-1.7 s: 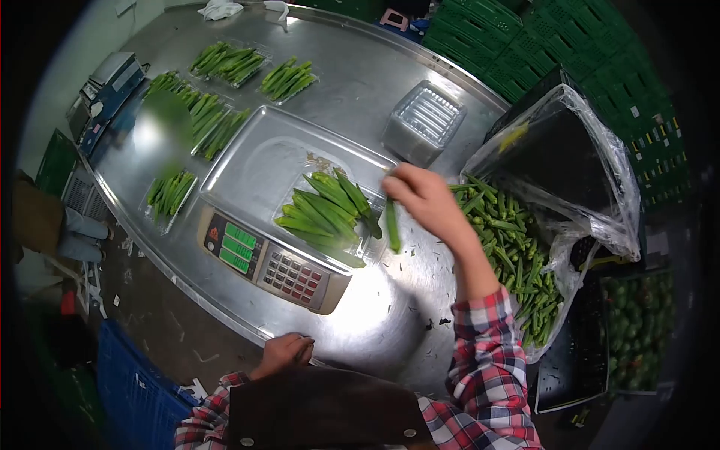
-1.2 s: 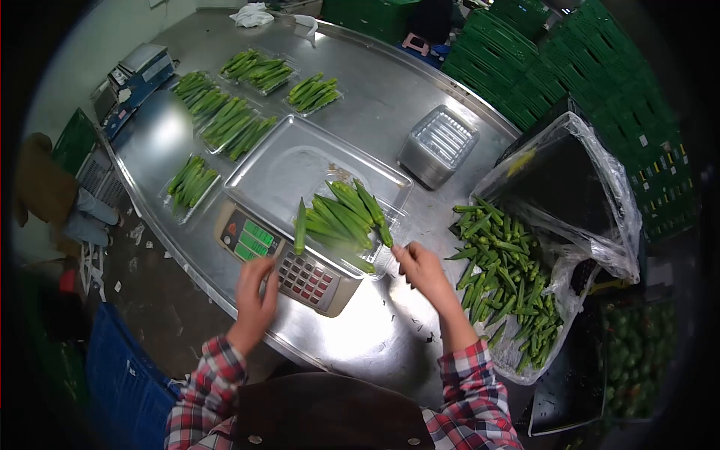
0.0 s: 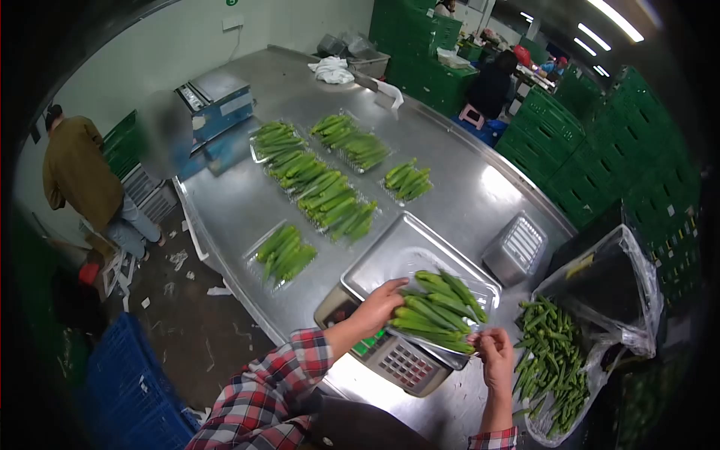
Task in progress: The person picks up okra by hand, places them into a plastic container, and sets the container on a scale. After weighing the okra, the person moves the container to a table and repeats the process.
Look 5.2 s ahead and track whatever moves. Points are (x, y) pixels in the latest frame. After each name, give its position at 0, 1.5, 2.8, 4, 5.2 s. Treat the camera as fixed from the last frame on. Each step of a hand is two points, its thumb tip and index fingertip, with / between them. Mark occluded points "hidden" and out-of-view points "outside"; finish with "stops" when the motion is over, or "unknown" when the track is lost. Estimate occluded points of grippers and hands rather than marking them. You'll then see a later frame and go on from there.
clear plastic okra tray: (441, 312) (289, 256) stops
clear plastic okra tray: hidden (544, 305) hidden (447, 419) (447, 419)
black crate with plastic liner: (602, 281) (602, 281) (623, 306) (599, 306) (599, 306)
left hand: (403, 300)/(406, 280) (286, 223)/(278, 203) (584, 281)/(578, 258) (503, 374)/(506, 355) (492, 397)/(492, 398)
right hand: (484, 335)/(482, 334) (543, 340)/(548, 336) (601, 380)/(614, 376) (567, 405)/(571, 401) (538, 361)/(542, 356)

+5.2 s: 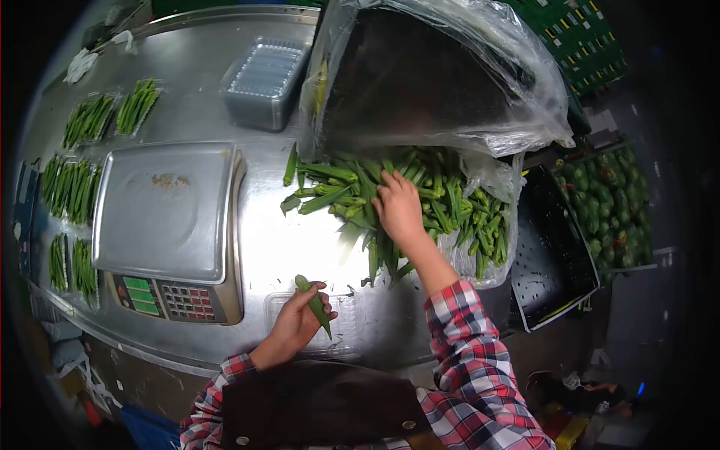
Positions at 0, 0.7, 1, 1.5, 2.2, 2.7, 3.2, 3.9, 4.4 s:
handful of okra pods: (314, 304) (327, 307) (334, 282) (342, 271) (323, 273) (323, 277) (320, 340) (313, 343) (313, 343)
single okra pod: hidden hidden hidden hidden hidden hidden (372, 268) (317, 316) (317, 316)
left hand: (314, 288)/(321, 287) (339, 288)/(349, 277) (343, 266)/(346, 259) (353, 259)/(356, 248) (327, 264)/(337, 250) (328, 276)/(336, 256) (305, 342)/(318, 324) (308, 303)/(309, 289) (281, 256)/(290, 250)
right hand: (377, 199)/(381, 190) (392, 244)/(401, 239) (386, 240)/(394, 231) (390, 201)/(400, 202) (389, 194)/(397, 195) (376, 234)/(384, 225) (376, 287)/(380, 275) (331, 208)/(329, 199) (296, 185)/(308, 187)

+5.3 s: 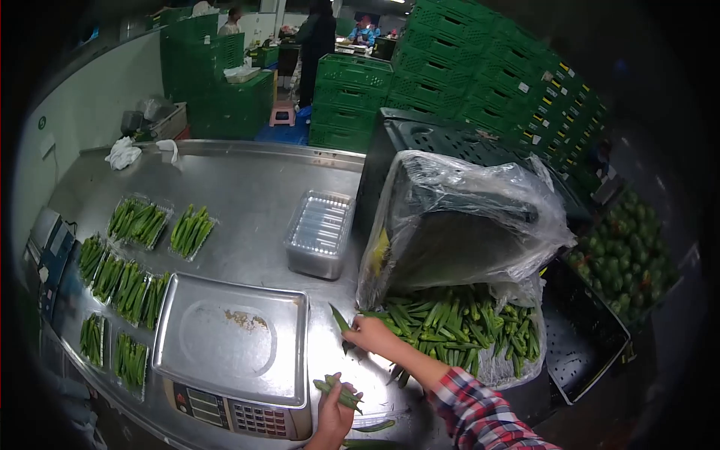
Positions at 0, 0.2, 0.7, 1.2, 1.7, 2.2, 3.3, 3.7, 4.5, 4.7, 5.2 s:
handful of okra pods: (339, 394) (355, 388) (371, 408) (413, 395) (381, 428) (374, 432) stops
single okra pod: hidden hidden hidden hidden hidden hidden hidden hidden hidden (452, 374) (417, 407)
left hand: (335, 385)/(337, 377) (351, 382)/(355, 375) (378, 400)/(385, 396) (417, 385)/(419, 375) (388, 440)/(395, 414) (354, 446)/(352, 430) outside/(321, 447) outside/(368, 441) outside/(327, 441) outside/(329, 442) outside/(334, 442)
right hand: (343, 334)/(355, 332) (369, 391)/(375, 380) (463, 347)/(470, 334) (445, 370)/(451, 373) (423, 304)/(442, 286) (438, 307)/(441, 290) (451, 368)/(451, 359) (418, 405)/(418, 398) (408, 425)/(409, 415) (448, 372)/(456, 371) (434, 412)/(434, 406)

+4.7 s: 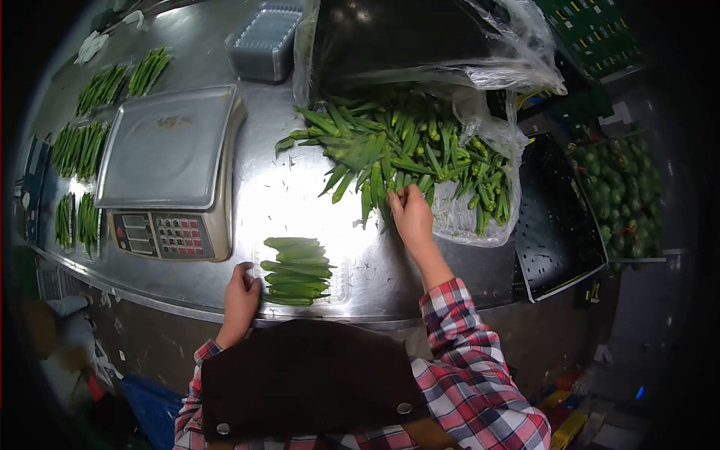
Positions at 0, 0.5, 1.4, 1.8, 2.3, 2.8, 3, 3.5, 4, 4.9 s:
clear plastic okra tray: (296, 271) (299, 268) (165, 190) (162, 179) (161, 181) (161, 181) (161, 181) (169, 180) (103, 204) (88, 222)
handful of okra pods: (295, 292) (295, 292) (171, 213) (162, 202) (167, 202) (167, 202) (167, 202) (189, 197) (130, 212) (125, 223)
handful of okra pods: (296, 256) (296, 256) (157, 177) (158, 164) (156, 165) (156, 165) (156, 165) (172, 163) (109, 187) (109, 222)
single okra pod: (396, 198) (345, 229) hidden hidden hidden hidden hidden hidden hidden hidden
single okra pod: hidden hidden hidden hidden (395, 184) (155, 175) (153, 177) hidden hidden hidden
left hand: (257, 282)/(250, 268) (257, 280)/(255, 268) (144, 241)/(136, 229) (124, 245)/(131, 236) (155, 268)/(165, 257) (182, 285)/(193, 279) (165, 273)/(178, 271) (143, 231)/(154, 221) (85, 262)/(91, 250) (51, 241)/(54, 244)
right hand: (390, 194)/(402, 197) (365, 241)/(367, 233) (386, 209)/(392, 210) (434, 186)/(437, 181) (394, 189)/(396, 176) (166, 176)/(162, 160) (168, 174)/(161, 159) (211, 175)/(212, 162) (238, 166)/(239, 165) (264, 66)/(260, 49)

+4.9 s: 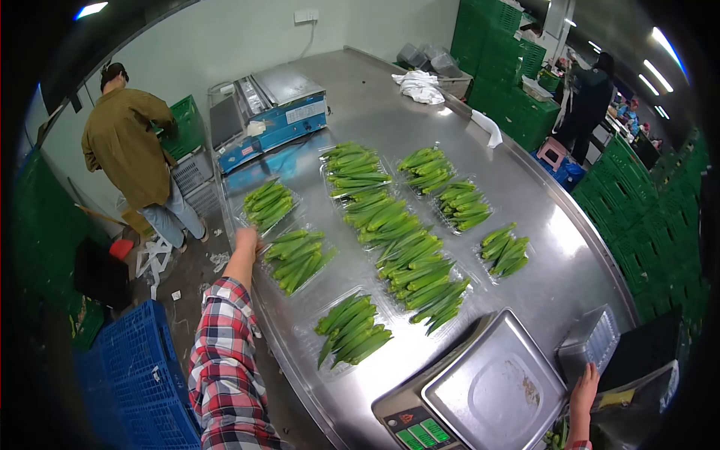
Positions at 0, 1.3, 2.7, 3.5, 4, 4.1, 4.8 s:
left hand: (252, 225)/(250, 229) outside outside outside outside stops
right hand: (581, 381)/(589, 365) outside outside outside outside outside outside

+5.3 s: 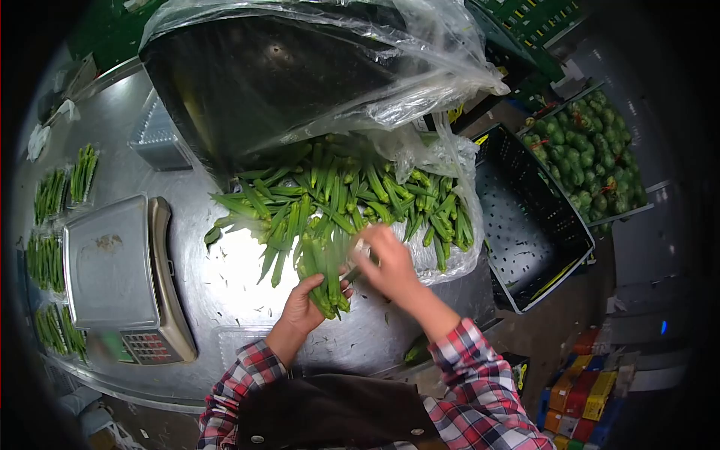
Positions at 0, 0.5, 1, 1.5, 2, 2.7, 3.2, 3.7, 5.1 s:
handful of okra pods: (326, 283) (274, 367) (261, 378) stops
handful of okra pods: hidden hidden hidden hidden (327, 283) (341, 276) (336, 274) (345, 273) (256, 355)
single okra pod: hidden (381, 167) (297, 315) (261, 342) hidden hidden hidden hidden hidden
left hand: (318, 276)/(332, 260) (268, 383)/(272, 355) (247, 398)/(223, 358) (253, 387)/(265, 369) (319, 273)/(325, 268) (347, 258)/(351, 249) (337, 257)/(346, 245) (346, 263)/(351, 248) (257, 372)/(253, 341)
right hand: (356, 257)/(357, 235) (390, 176)/(396, 170) (312, 320)/(312, 323) (374, 230)/(388, 226) (350, 281)/(358, 275) (394, 212)/(407, 210) (383, 204)/(395, 201) (392, 216)/(402, 229) (419, 213)/(436, 200)

